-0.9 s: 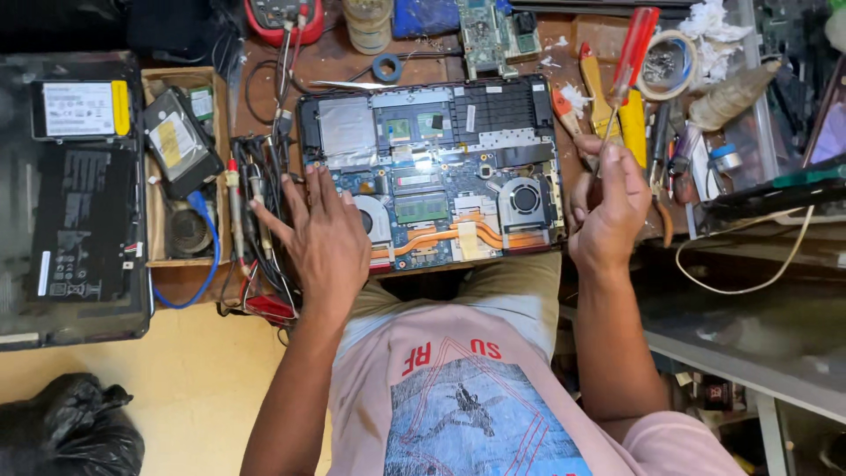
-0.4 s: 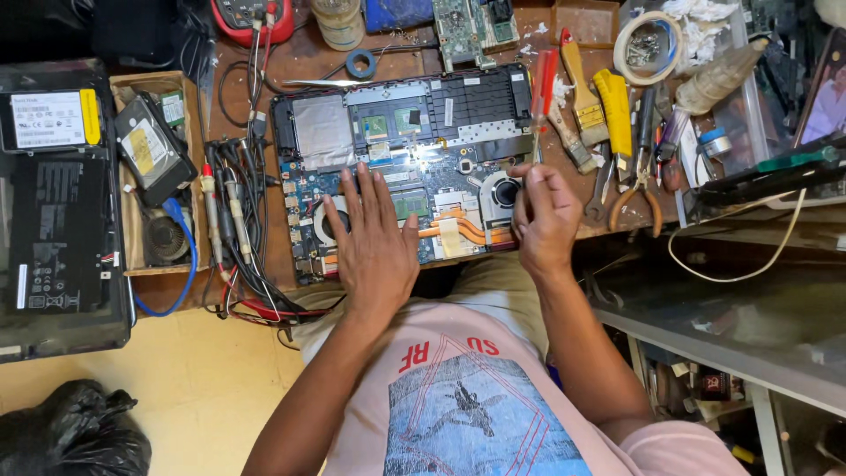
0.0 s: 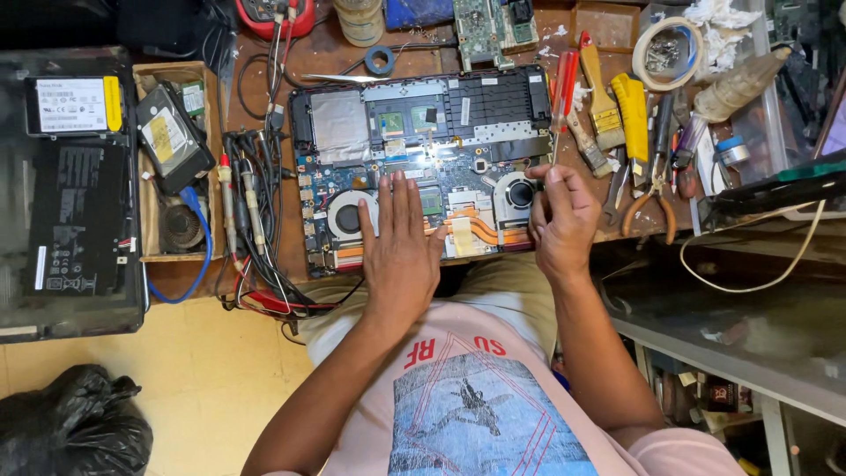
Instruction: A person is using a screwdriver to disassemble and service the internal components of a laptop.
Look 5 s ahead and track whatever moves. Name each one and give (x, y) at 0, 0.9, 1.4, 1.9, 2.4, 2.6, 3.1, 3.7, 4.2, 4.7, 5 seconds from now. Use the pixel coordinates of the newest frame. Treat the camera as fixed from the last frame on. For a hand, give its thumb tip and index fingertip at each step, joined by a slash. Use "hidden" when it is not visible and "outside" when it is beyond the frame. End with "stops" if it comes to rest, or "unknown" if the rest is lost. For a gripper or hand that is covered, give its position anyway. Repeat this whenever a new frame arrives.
red-handled screwdriver: (562, 108) (549, 113) (555, 116) (667, 129) (661, 129) (602, 129) (556, 153) (615, 143) (571, 147) (565, 136) (565, 126)
left hand: (445, 225)/(414, 183) (414, 180)/(399, 164) (422, 183)/(408, 167) (537, 213)/(531, 165) (561, 200)/(547, 161) (537, 196)/(531, 162) (433, 228)/(398, 186) (399, 237)/(365, 198) (377, 243)/(337, 206) (467, 264)/(453, 218) (478, 276)/(465, 221)
right hand: (554, 172)/(536, 172) (544, 177)/(529, 175) (549, 175)/(532, 172) (624, 194)/(600, 188) (637, 192)/(616, 178) (601, 187)/(592, 174) (523, 236)/(561, 202) (596, 202)/(590, 197) (581, 199)/(576, 184) (580, 191)/(577, 165) (582, 187)/(579, 158)

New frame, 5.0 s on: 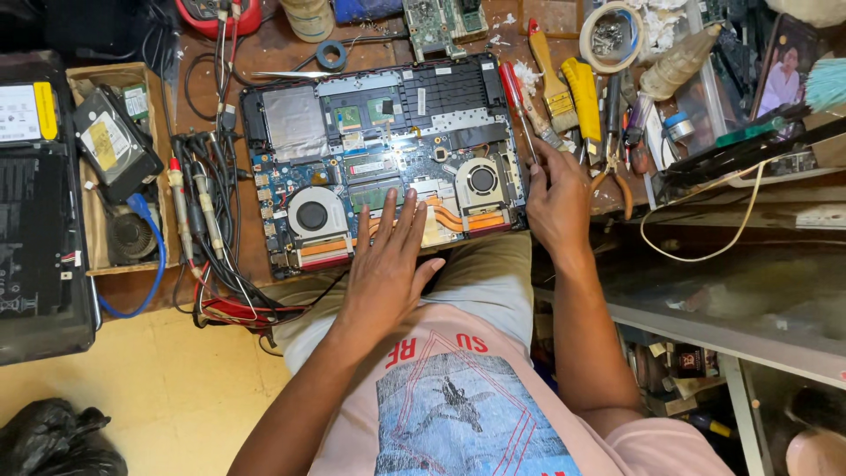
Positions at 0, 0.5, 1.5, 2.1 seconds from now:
red-handled screwdriver: (518, 107) (516, 101) (522, 123) (507, 126)
left hand: (444, 261)/(427, 206) (436, 263)/(417, 211) (348, 232)/(319, 197) (331, 232)/(281, 192)
right hand: (540, 166)/(535, 137) (540, 159)/(532, 126) (542, 177)/(539, 155) (488, 183)/(510, 148)

